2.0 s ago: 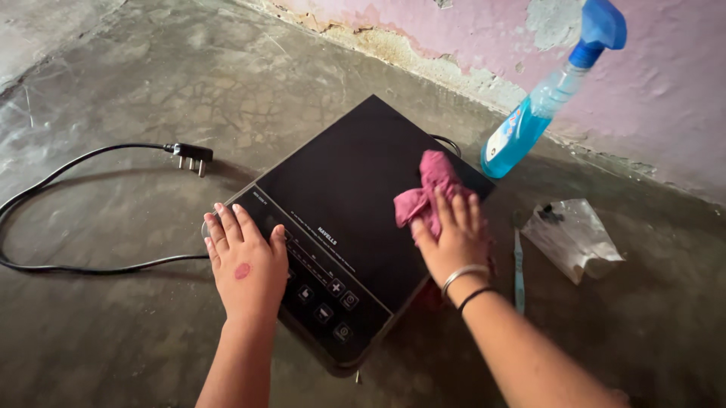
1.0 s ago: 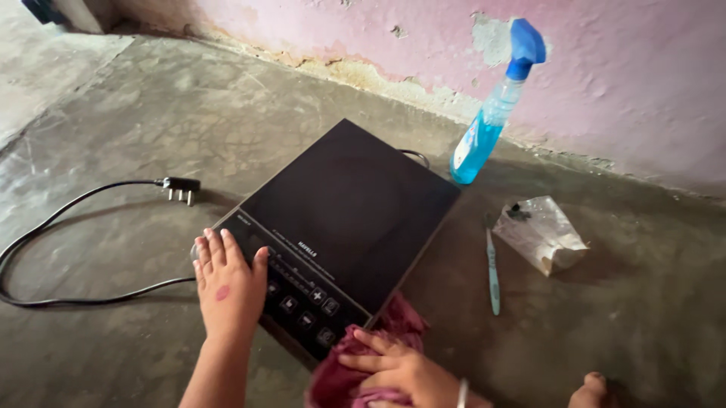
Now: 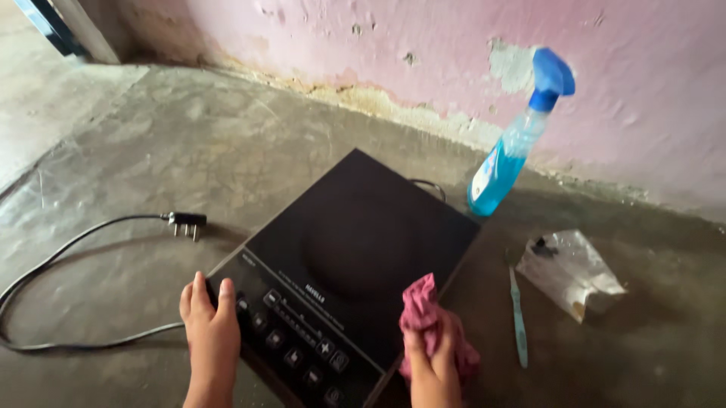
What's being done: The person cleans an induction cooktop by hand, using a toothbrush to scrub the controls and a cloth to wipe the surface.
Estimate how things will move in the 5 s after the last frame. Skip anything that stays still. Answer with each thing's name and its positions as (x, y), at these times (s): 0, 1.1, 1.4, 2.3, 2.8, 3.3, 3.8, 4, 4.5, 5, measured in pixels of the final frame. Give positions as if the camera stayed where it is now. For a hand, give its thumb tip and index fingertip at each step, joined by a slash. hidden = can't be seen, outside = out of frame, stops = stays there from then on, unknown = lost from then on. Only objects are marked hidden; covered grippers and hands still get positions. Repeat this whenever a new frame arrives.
black induction cooktop: (338, 278) (386, 258) (398, 263) stops
pink cloth: (429, 323) (446, 209) (426, 216) (265, 349) (322, 369) (260, 372) (279, 405) outside (288, 402) (283, 391)
left hand: (225, 286)/(198, 278) (294, 338)/(297, 345) (338, 351)/(348, 365) (211, 308)/(228, 301) (314, 318)/(323, 312) (305, 317)/(313, 315) (348, 378)/(343, 369) (353, 381)/(351, 376) (336, 331)/(337, 329) (330, 315)/(330, 319)
right hand: (414, 330)/(432, 305) (455, 219)/(453, 200) (439, 223)/(435, 206) (308, 320)/(305, 295) (348, 342)/(337, 314) (346, 334)/(341, 312) (353, 329)/(346, 310) (352, 330)/(344, 308) (358, 330)/(347, 308) (353, 330)/(341, 306)

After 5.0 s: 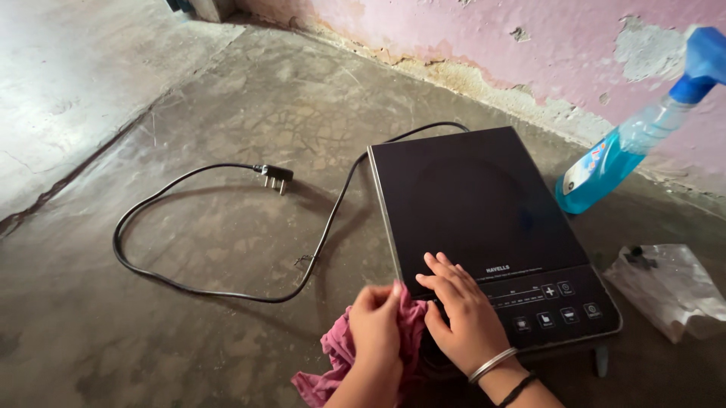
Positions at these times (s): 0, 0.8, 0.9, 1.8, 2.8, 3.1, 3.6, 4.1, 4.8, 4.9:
pink cloth: (349, 349) (387, 313) (390, 315) (386, 306) (375, 271) (387, 305) (392, 292) (372, 221) (388, 263) (386, 257)
left hand: (400, 285)/(399, 289) (385, 260)/(383, 254) (388, 271)/(384, 267) (386, 248)/(379, 245) (376, 197)/(379, 199) (394, 260)/(383, 252) (388, 247)/(375, 239) (366, 170)/(355, 169) (386, 239)/(373, 232) (381, 226)/(370, 222)
right hand: (430, 303)/(420, 277) (429, 309)/(422, 285) (428, 307)/(423, 286) (428, 306)/(419, 281) (430, 307)/(421, 280) (430, 309)/(421, 281) (438, 307)/(435, 296) (432, 275)/(432, 263) (410, 269)/(407, 239) (404, 254)/(400, 222)

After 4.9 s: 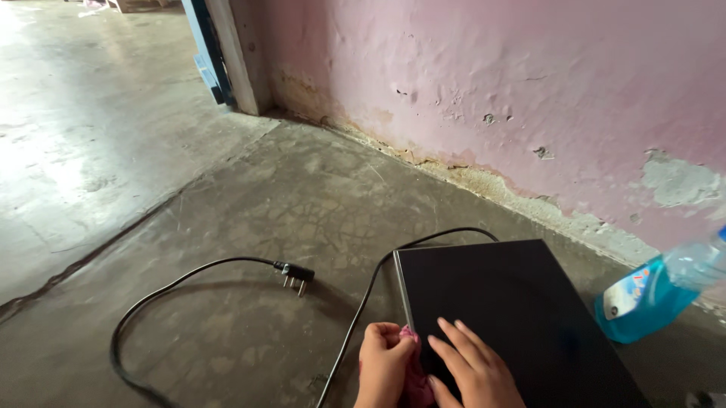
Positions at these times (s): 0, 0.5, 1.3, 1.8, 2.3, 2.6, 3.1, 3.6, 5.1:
pink cloth: (414, 374) (405, 311) (408, 304) (382, 326) (390, 373) (391, 376) (405, 376) (415, 392) outside
left hand: (410, 336)/(397, 330) (399, 252)/(387, 252) (404, 242)/(392, 243) (348, 280)/(355, 276) (362, 343)/(369, 333) (352, 335)/(369, 331) (355, 346)/(364, 320) (365, 361)/(365, 328) (322, 315)/(339, 309)
right hand: (437, 378)/(433, 338) (443, 358)/(447, 343) (450, 356)/(450, 341) (441, 365)/(439, 327) (411, 346)/(408, 334) (415, 346)/(401, 342) (446, 328)/(436, 332) (451, 339)/(447, 324) (405, 367)/(379, 358)

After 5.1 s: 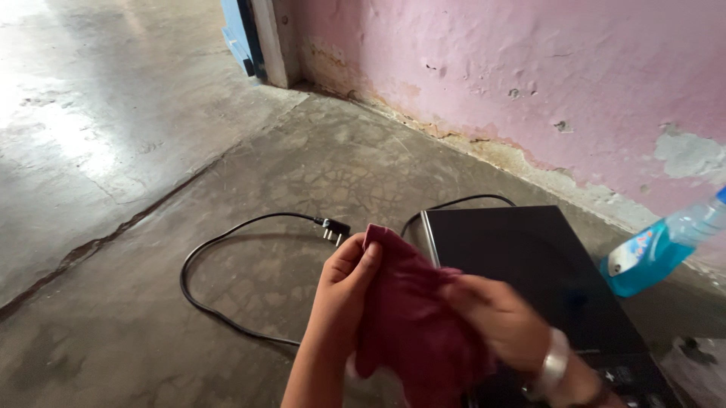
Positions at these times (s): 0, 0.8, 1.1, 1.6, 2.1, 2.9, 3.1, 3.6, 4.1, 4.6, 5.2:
pink cloth: (417, 323) (420, 353) (433, 341) (432, 397) (432, 360) (418, 308) (421, 327) (412, 382) outside outside (447, 406)
left hand: (373, 247)/(386, 244) (401, 307)/(407, 310) (436, 322)/(440, 326) (464, 393)/(459, 386) (438, 313)/(441, 318) (417, 229)/(412, 234) (425, 257)/(423, 262) (447, 347)/(444, 349) outside/(456, 405) outside (455, 374)/(454, 374)
right hand: (445, 288)/(420, 284) (477, 302)/(490, 280) (466, 327)/(491, 285) (461, 335)/(491, 285) (461, 332)/(489, 279) (456, 342)/(488, 282) (459, 338)/(487, 280) (462, 333)/(488, 281) (462, 331)/(486, 285) stops

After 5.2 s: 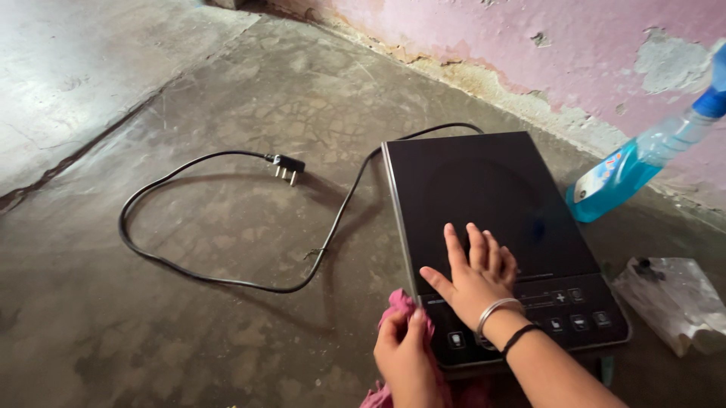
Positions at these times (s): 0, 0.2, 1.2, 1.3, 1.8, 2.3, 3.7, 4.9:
pink cloth: (408, 340) (413, 332) (364, 265) (362, 256) (357, 221) (387, 226) (395, 269) (443, 208)
left hand: (417, 310)/(416, 310) (413, 294)/(412, 296) (388, 192)/(388, 200) (385, 183)/(384, 191) (376, 148)/(371, 155) (380, 138)/(373, 139) (403, 223)/(403, 225) (401, 206)/(394, 192)
right hand: (425, 273)/(451, 227) (425, 274)/(451, 227) (429, 275)/(444, 226) (426, 274)/(448, 230) (423, 272)/(449, 235) (446, 266)/(458, 240) (433, 278)/(448, 228) (425, 162)/(427, 138)

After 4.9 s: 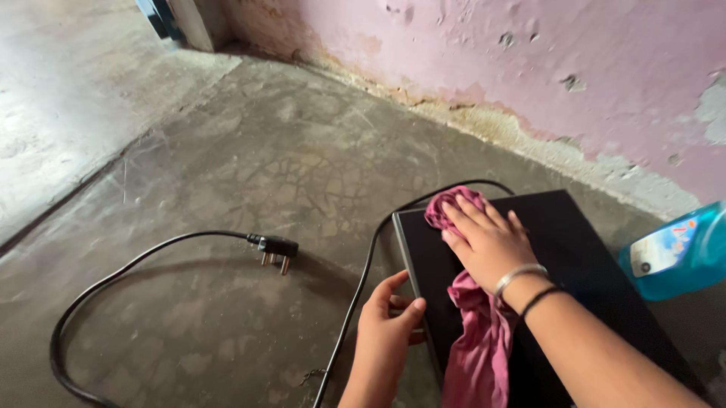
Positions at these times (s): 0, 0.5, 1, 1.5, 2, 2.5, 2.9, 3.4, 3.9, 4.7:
black induction cooktop: (531, 315) (531, 315) (531, 315) (531, 315) (531, 315) (531, 315) (531, 315) (531, 315) (531, 315) (522, 334)
pink cloth: (474, 300) (446, 335) (458, 350) (486, 300) (576, 310) (614, 373) (574, 403) outside outside outside
left hand: (421, 303)/(409, 277) (406, 312)/(417, 290) (411, 311)/(403, 284) (464, 333)/(432, 281) (451, 332)/(439, 281) (446, 334)/(431, 297) (445, 356)/(432, 313) (444, 358)/(430, 310) (444, 356)/(429, 309) (433, 339)/(418, 311)
right hand: (448, 238)/(447, 205) (419, 330)/(399, 289) (444, 375)/(431, 326) (454, 269)/(457, 233) (580, 264)/(587, 234) (610, 363)/(646, 320) outside/(600, 362) outside outside outside

